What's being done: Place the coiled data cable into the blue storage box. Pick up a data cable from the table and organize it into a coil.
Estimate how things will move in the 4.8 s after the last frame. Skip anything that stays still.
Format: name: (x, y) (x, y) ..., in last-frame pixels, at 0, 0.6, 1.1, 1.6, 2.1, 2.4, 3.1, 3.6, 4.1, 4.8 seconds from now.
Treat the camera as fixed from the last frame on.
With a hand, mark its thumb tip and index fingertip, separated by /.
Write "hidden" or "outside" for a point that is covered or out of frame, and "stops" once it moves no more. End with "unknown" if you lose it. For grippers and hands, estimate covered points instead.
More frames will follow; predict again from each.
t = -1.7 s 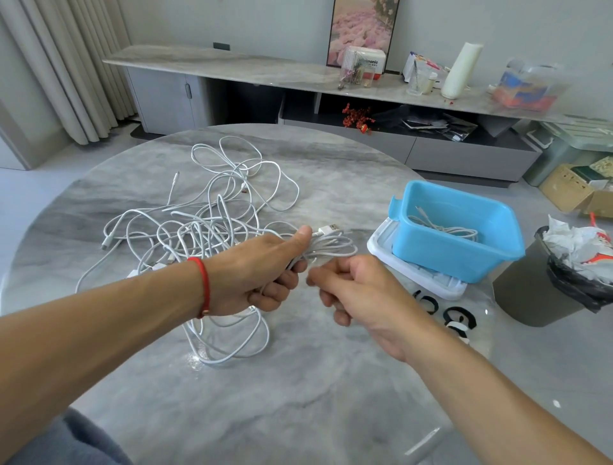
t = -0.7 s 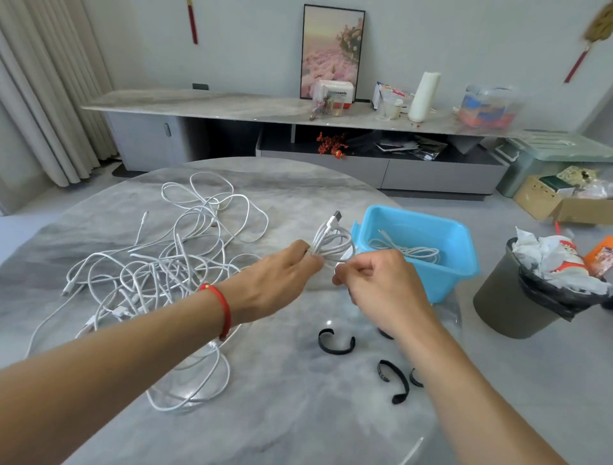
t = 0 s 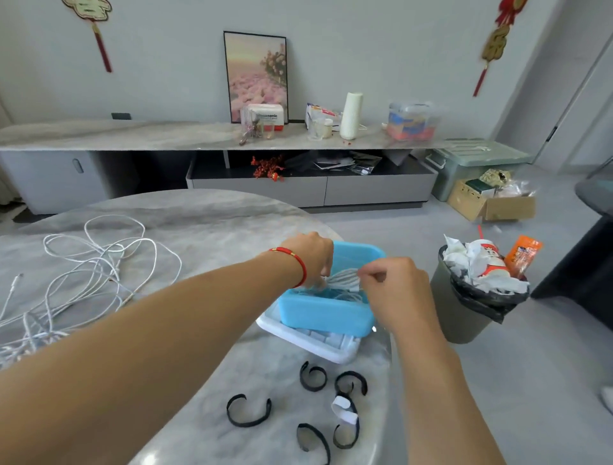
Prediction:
coiled white data cable: (339, 280) (343, 289) (326, 286) stops
long white data cable: hidden hidden hidden (89, 444) (32, 444) (38, 363) (32, 370) (41, 416) (39, 431) (11, 455)
tangle of white cables: (67, 297) (67, 297) (67, 297) (67, 297) (67, 297) (67, 297) (81, 328) (89, 329) (95, 335) (98, 337)
left hand: (325, 283)/(327, 274) (321, 288)/(313, 289) (310, 262)/(325, 265) (65, 423)/(91, 407) outside/(57, 410) (29, 436)/(43, 426) (59, 395)/(76, 373) (61, 400)/(77, 364) (59, 398)/(73, 360) (60, 398)/(79, 353)
right hand: (373, 276)/(358, 277) (382, 277)/(366, 279) (364, 262)/(346, 261) (116, 431)/(99, 431) (34, 458)/(46, 457) (76, 320)/(55, 359) (32, 326)/(30, 368) (31, 420)/(44, 442) (15, 397)/(54, 396) outside/(8, 420)

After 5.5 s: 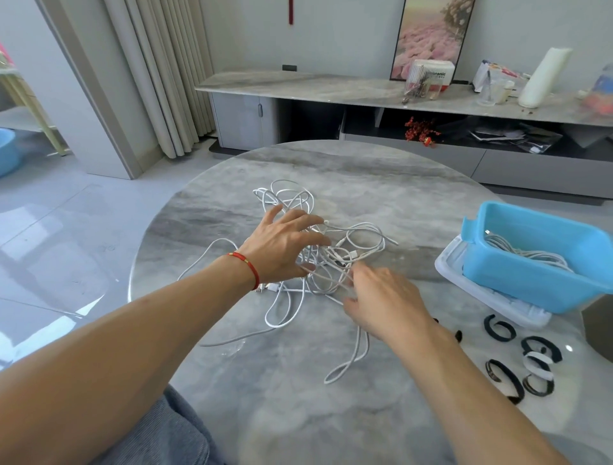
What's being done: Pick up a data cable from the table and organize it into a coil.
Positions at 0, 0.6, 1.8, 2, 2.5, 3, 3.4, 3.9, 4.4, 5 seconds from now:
long white data cable: (352, 309) (319, 281) (355, 232) (366, 271) (338, 270) (373, 275) (327, 262) (340, 254) (395, 249) (357, 281)
left hand: (314, 268)/(330, 239) (313, 264)/(329, 230) (306, 262)/(320, 220) (307, 264)/(321, 220) (309, 263)/(315, 214) (316, 265)/(320, 216) (327, 257)/(333, 195) (311, 258)/(311, 209) (335, 262)/(325, 239) (292, 235)/(275, 241)
right hand: (351, 288)/(354, 277) (302, 275)/(308, 280) (363, 225)/(365, 247) (380, 221)/(389, 246) (324, 263)/(335, 272) (368, 227)/(378, 251) (326, 258)/(331, 258) (339, 245)/(351, 274) (391, 203)/(404, 226) (342, 273)/(359, 286)

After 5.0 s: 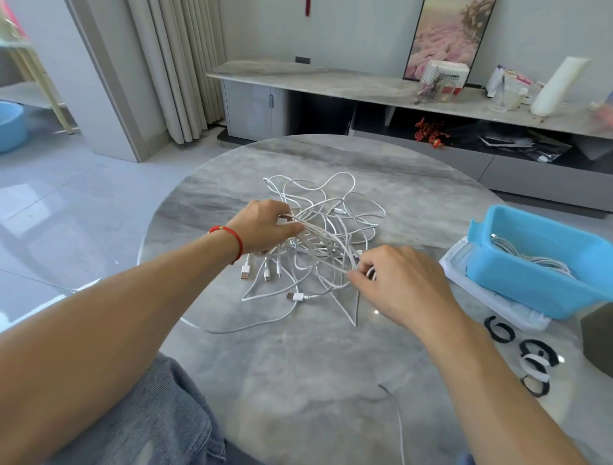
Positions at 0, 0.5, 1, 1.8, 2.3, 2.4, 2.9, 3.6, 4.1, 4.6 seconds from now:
long white data cable: (364, 273) (415, 254) (377, 281) (421, 256) (442, 246) (446, 239) (379, 235) (413, 181) (345, 187) (323, 198)
tangle of white cables: (316, 240) (317, 231) (319, 238) (319, 248) (321, 256) stops
left hand: (301, 225)/(284, 231) (296, 217)/(277, 230) (282, 222)/(267, 201) (335, 247)/(332, 239) (360, 277)/(375, 238) (386, 268)/(383, 251) (344, 195)/(344, 212) (329, 231)/(328, 240) (334, 206)/(348, 206) (328, 184)/(339, 198)
right hand: (350, 265)/(366, 278) (401, 215)/(410, 240) (387, 294)/(386, 292) (418, 205)/(435, 234) (454, 182)/(464, 219) (474, 174)/(477, 213) (377, 272)/(355, 254) (462, 185)/(438, 194) (380, 219)/(374, 251) (344, 256)/(338, 273)

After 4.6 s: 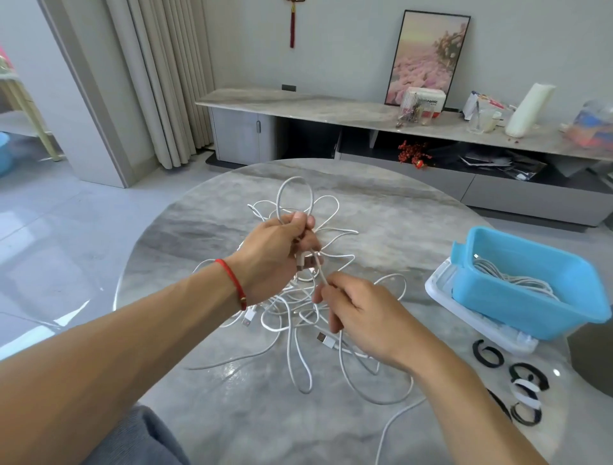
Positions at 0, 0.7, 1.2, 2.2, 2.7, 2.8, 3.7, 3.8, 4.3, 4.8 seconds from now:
long white data cable: (302, 228) (324, 281) (332, 285) (346, 279) (349, 281) (351, 283) (353, 269) (352, 266) (332, 231) (313, 245)
left hand: (307, 213)/(317, 227) (340, 251)/(318, 283) (336, 301)/(327, 312) (353, 284)/(373, 295) (364, 285)/(352, 309) (364, 284)/(348, 310) (353, 282)/(344, 304) (351, 279)/(345, 302) (341, 231)/(340, 250) (318, 245)/(316, 262)
right hand: (325, 287)/(319, 304) (323, 295)/(342, 290) (339, 286)/(354, 281) (352, 249)/(351, 246) (364, 256)/(371, 258) (365, 258)/(372, 258) (367, 254)/(354, 247) (363, 250)/(352, 250) (350, 237)/(346, 237) (312, 304)/(312, 309)

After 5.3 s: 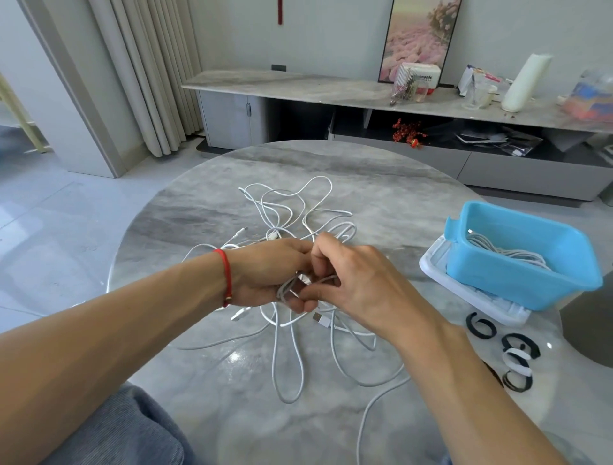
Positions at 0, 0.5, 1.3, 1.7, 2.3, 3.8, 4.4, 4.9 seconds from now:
long white data cable: (306, 268) (324, 257) (333, 236) (339, 234) (345, 233) (304, 243) (327, 255) (316, 241)
left hand: (318, 277)/(336, 282) (323, 256)/(311, 270) (326, 235)/(327, 263) (338, 239)/(333, 263) (342, 241)/(329, 263) (317, 233)/(312, 254) (332, 256)/(320, 276) (313, 246)/(301, 264)
right hand: (301, 293)/(326, 268) (347, 271)/(349, 261) (357, 227)/(356, 235) (364, 215)/(370, 221) (367, 205)/(345, 211) (303, 272)/(309, 276) (316, 273)/(352, 283) (363, 266)/(366, 281)

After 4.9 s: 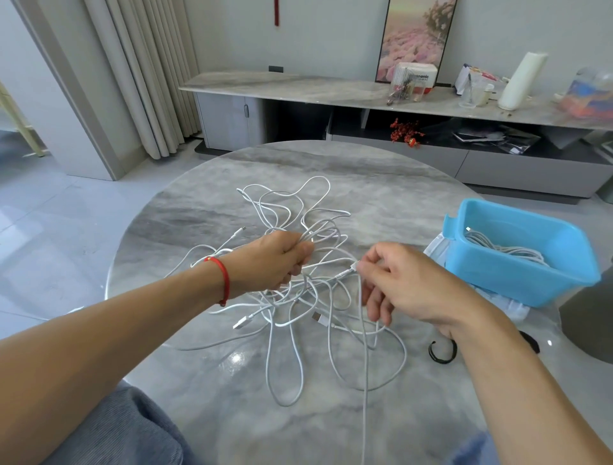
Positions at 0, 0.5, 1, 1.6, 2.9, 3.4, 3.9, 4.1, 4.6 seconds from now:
long white data cable: (314, 240) (335, 235) (335, 239) (291, 209) (324, 251) (340, 231) (345, 229) (333, 214) (270, 204)
left hand: (311, 245)/(299, 263) (333, 238)/(331, 261) (338, 249)/(336, 267) (296, 213)/(293, 227) (334, 249)/(293, 269) (343, 233)/(327, 270) (356, 236)/(334, 266) (343, 213)/(324, 254) (277, 185)/(278, 214)
right hand: (361, 265)/(364, 279) (369, 224)/(364, 231) (363, 221)/(366, 232) (300, 291)/(304, 309) (352, 263)/(362, 277) (370, 225)/(360, 221) (371, 216)/(359, 208) (365, 216)/(359, 219) (316, 278)/(317, 279)

